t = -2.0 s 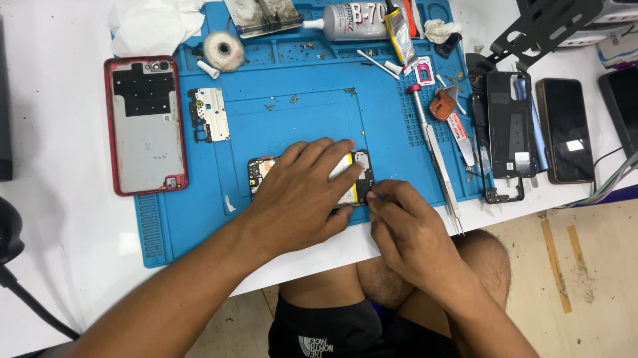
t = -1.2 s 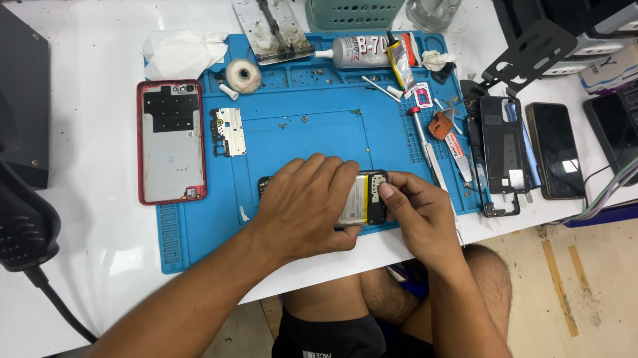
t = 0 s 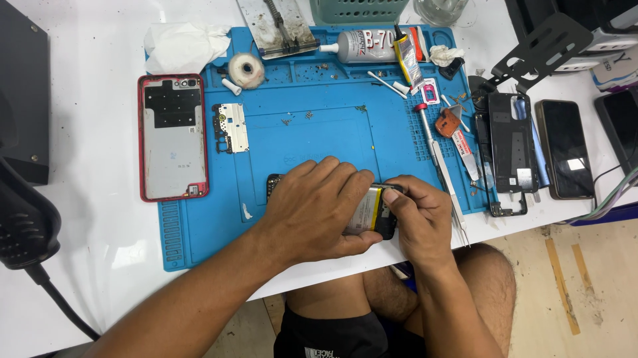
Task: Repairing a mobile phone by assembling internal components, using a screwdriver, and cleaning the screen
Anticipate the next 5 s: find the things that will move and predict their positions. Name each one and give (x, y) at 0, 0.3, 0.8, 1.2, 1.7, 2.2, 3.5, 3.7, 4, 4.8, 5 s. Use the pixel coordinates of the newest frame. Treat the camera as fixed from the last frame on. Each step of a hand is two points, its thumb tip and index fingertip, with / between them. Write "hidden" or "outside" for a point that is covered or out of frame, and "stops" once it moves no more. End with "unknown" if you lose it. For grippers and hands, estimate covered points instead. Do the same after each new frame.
opened black smartphone: (334, 207) (331, 198) (322, 192) (322, 192) (323, 194) stops
silver screwdriver with red cap: (432, 142) (432, 142) (432, 142) (432, 142) (432, 142) (432, 142) (432, 123) (438, 120) (424, 131) (356, 111) (355, 112)
left hand: (372, 233)/(370, 180) (363, 226)/(366, 167) (360, 219)/(352, 163) (362, 220)/(348, 167) (366, 220)/(349, 167) (366, 220)/(351, 168) (358, 210)/(346, 172) stops
right hand: (387, 190)/(378, 195) (385, 178)/(375, 178) (404, 198)/(406, 180) (395, 206)/(399, 192) (391, 208)/(394, 196) (391, 207)/(393, 197) (436, 127)/(435, 129) (440, 119)/(438, 116) (419, 131)/(488, 86) (368, 111)/(386, 107) (366, 112)/(384, 108)

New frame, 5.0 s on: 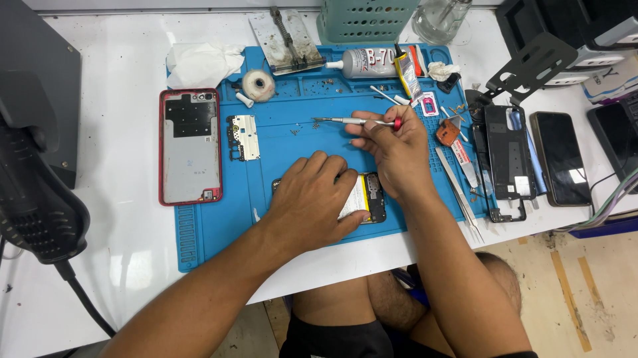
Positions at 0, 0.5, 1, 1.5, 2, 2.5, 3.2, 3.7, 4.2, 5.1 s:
silver screwdriver with red cap: (359, 121) (358, 123) (360, 126) (376, 131) (395, 150) stops
cluster of tiny screws: (316, 124) (316, 124) (316, 127) (328, 135) (349, 158) (351, 158) (340, 157) (337, 155) stops
left hand: (362, 211)/(350, 177) (362, 213)/(351, 179) (365, 211)/(351, 177) (348, 173)/(343, 145) (346, 166)/(353, 153) (342, 160)/(356, 154) (336, 155)/(338, 139) (333, 155)/(339, 138) (330, 157)/(337, 137) (327, 153)/(339, 136)
right hand: (369, 122)/(386, 118) (368, 124)/(385, 119) (369, 127)/(385, 123) (387, 127)/(400, 118) (403, 143)/(418, 127) (407, 144)/(422, 129) (405, 146)/(420, 131) (405, 146)/(421, 131) (404, 147)/(419, 132) (410, 146)/(426, 132)

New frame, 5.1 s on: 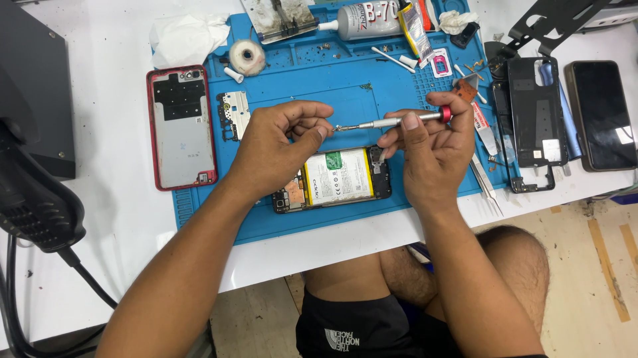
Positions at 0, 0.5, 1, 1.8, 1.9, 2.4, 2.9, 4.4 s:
cluster of tiny screws: (337, 128) (336, 131) (335, 136) (346, 138) (346, 139) (345, 138) (347, 137) (341, 124)
left hand: (320, 130)/(332, 111) (323, 133)/(335, 114) (323, 138)/(336, 116) (334, 135)/(344, 119) (334, 135)/(344, 119) (330, 125)/(348, 118) (338, 139)/(350, 121) (332, 123)/(340, 108)
right hand: (413, 116)/(432, 99) (410, 119)/(429, 102) (399, 124)/(435, 90) (398, 121)/(447, 81) (399, 122)/(446, 80) (402, 122)/(449, 82) (404, 123)/(449, 84) (412, 124)/(424, 120)

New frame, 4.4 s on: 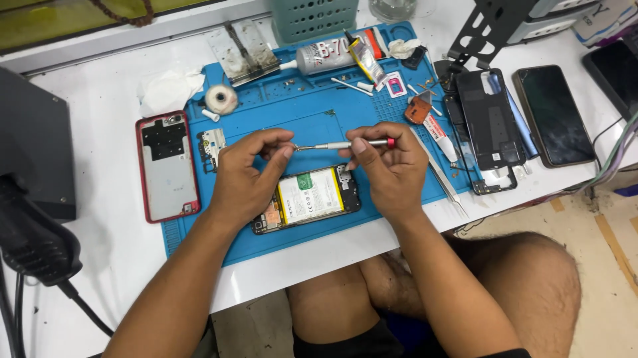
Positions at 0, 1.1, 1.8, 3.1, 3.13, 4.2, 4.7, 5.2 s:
opened black smartphone: (305, 199) (305, 199) (305, 199) (305, 199) (305, 199) (304, 200) (305, 199) (339, 151)
silver screwdriver with red cap: (346, 145) (351, 146) (369, 156) (367, 153) (366, 152) (357, 151) stops
left hand: (288, 147)/(293, 134) (275, 151)/(284, 149) (277, 127)/(291, 122) (263, 126)/(269, 124) (263, 127)/(268, 127) (259, 117)/(255, 121) (260, 116)/(258, 120) (258, 118)/(283, 98)
right hand: (359, 141)/(370, 136) (368, 144)/(380, 137) (381, 162)/(374, 161) (383, 162)/(371, 153) (383, 163)/(371, 153) (308, 238)/(289, 179) (309, 235)/(291, 176) (349, 170)/(333, 131)

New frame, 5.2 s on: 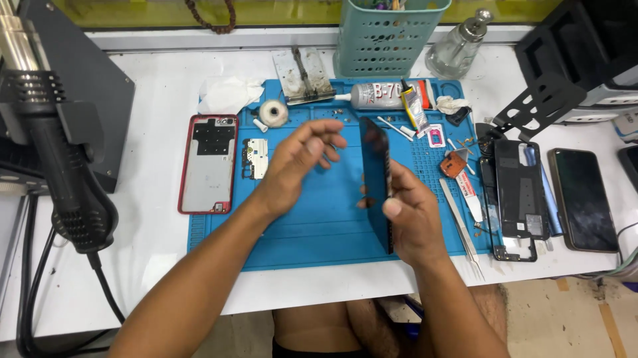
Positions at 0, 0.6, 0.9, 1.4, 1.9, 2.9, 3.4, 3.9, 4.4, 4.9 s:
opened black smartphone: (377, 186) (359, 172) (351, 185) (347, 185) (336, 178) (324, 174) (324, 173) stops
small crumpled tissue wad: (452, 103) (452, 103) (452, 103) (452, 103) (452, 103) (462, 67) hidden hidden hidden outside
left hand: (319, 143)/(340, 127) (364, 170)/(352, 181) (361, 170)/(360, 176) (368, 164)/(368, 178) (360, 159)/(360, 157) (349, 153)/(342, 160) (337, 154)/(348, 155) (339, 157)/(350, 156) (341, 159)/(351, 156) (342, 161)/(351, 156)
right hand: (389, 208)/(377, 167) (389, 182)/(362, 173) (384, 190)/(368, 204) (374, 186)/(372, 217) (372, 188)/(358, 181) (463, 88)/(457, 77) (495, 30)/(481, 27) (487, 23)/(478, 23) (493, 39)/(483, 26) (492, 10)/(492, 0)

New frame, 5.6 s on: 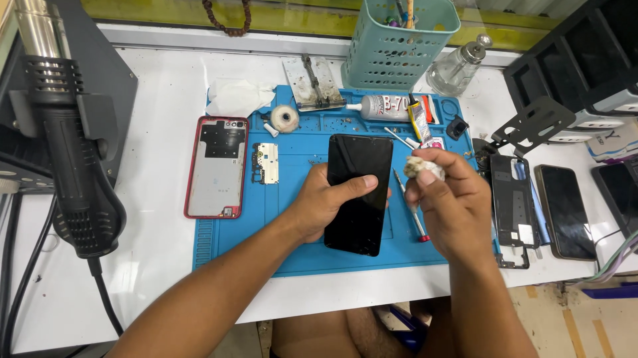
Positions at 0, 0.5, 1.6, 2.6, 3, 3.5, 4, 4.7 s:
opened black smartphone: (358, 195) (364, 203) (365, 206) (362, 206) (351, 187) (341, 174) (368, 216) (369, 233)
small crumpled tissue wad: (423, 169) (420, 167) (415, 175) (407, 187) (394, 206) (383, 226) (419, 197) (456, 197)
left hand: (384, 182)/(385, 175) (389, 192)/(393, 185) (392, 196)/(390, 194) (383, 189)/(380, 191) (369, 165)/(366, 170) (362, 149)/(356, 160) (393, 205)/(390, 205) (390, 234)/(382, 234)
right hand: (424, 172)/(416, 153) (421, 167)/(417, 155) (410, 175)/(404, 169) (406, 185)/(396, 180) (388, 210)/(375, 208) (385, 226)/(373, 227) (422, 197)/(414, 188) (445, 191)/(441, 186)

